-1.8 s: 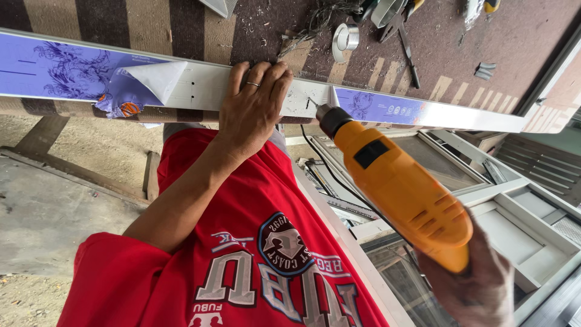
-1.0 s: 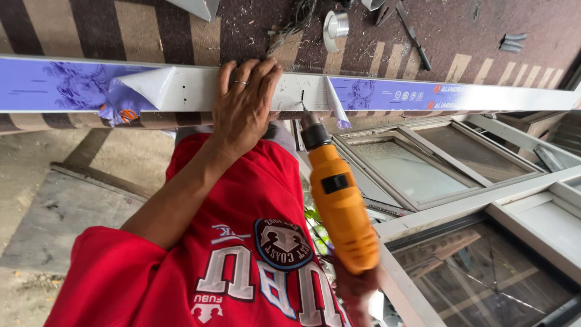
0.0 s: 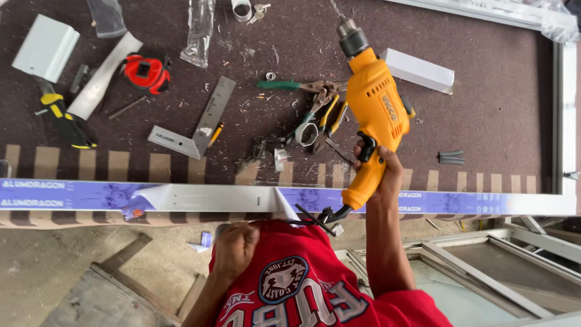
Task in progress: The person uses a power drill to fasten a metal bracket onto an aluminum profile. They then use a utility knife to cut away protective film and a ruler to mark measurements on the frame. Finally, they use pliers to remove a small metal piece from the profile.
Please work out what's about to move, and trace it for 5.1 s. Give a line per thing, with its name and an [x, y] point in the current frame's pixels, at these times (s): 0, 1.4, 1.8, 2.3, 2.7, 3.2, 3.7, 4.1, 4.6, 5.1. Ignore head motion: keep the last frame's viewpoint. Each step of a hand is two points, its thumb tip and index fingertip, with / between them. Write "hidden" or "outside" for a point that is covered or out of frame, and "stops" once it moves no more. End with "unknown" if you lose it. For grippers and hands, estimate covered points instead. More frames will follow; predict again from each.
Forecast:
yellow power drill: [375, 109] [194, 22] outside [144, 1] [183, 55] stops
flat file with black handle: [339, 151] [339, 151] [339, 151] [339, 151] [339, 151] [339, 151] [339, 151] [339, 151] [339, 151] [352, 148]
long clear plastic bag: [199, 32] [199, 32] [199, 32] [199, 32] [220, 15] [257, 47] stops
left hand: [261, 232]/[258, 228] [151, 239]/[146, 234] [90, 217]/[85, 215] [100, 212]/[102, 211] [113, 220]/[119, 219] [230, 277]/[235, 282] [122, 254]/[129, 260] [140, 191]/[145, 186] [223, 178]/[206, 166] [266, 180]/[264, 172]
right hand: [382, 147]/[370, 132] [218, 38]/[206, 38] [163, 20]/[159, 14] [168, 21]/[161, 24] [211, 45]/[208, 26] [273, 87]/[270, 79] [281, 184]/[280, 176] [295, 181]/[295, 173] [330, 164]/[331, 155] [364, 153]/[367, 149]

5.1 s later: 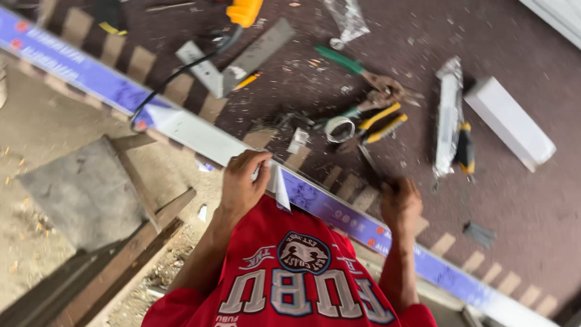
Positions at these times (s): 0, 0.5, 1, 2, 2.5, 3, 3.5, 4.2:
yellow power drill: [245, 11] [245, 11] [245, 11] outside outside outside outside [255, 6]
flat file with black handle: [377, 173] [404, 160] [396, 188] [401, 196] [391, 191] [402, 176] [427, 146] hidden
left hand: [267, 164]/[268, 155] [189, 113]/[187, 107] [236, 48]/[219, 32] [151, 14]/[149, 16] [216, 40]/[208, 27] [245, 81]/[238, 66] [283, 111]/[291, 101] [216, 120]/[219, 104]
right hand: [386, 185]/[391, 183] [399, 180]/[409, 165] [380, 201]/[392, 194] [392, 196]/[392, 196] [389, 198]/[394, 196] [397, 189]/[405, 179] [423, 164]/[431, 150] [281, 75]/[298, 19]

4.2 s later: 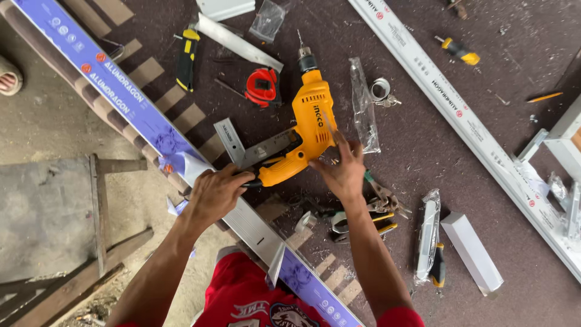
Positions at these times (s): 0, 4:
yellow power drill: [312, 118] [293, 40]
left hand: [243, 188]/[251, 175] [283, 209]/[276, 202]
right hand: [312, 169]/[339, 135] [530, 107]/[535, 110]

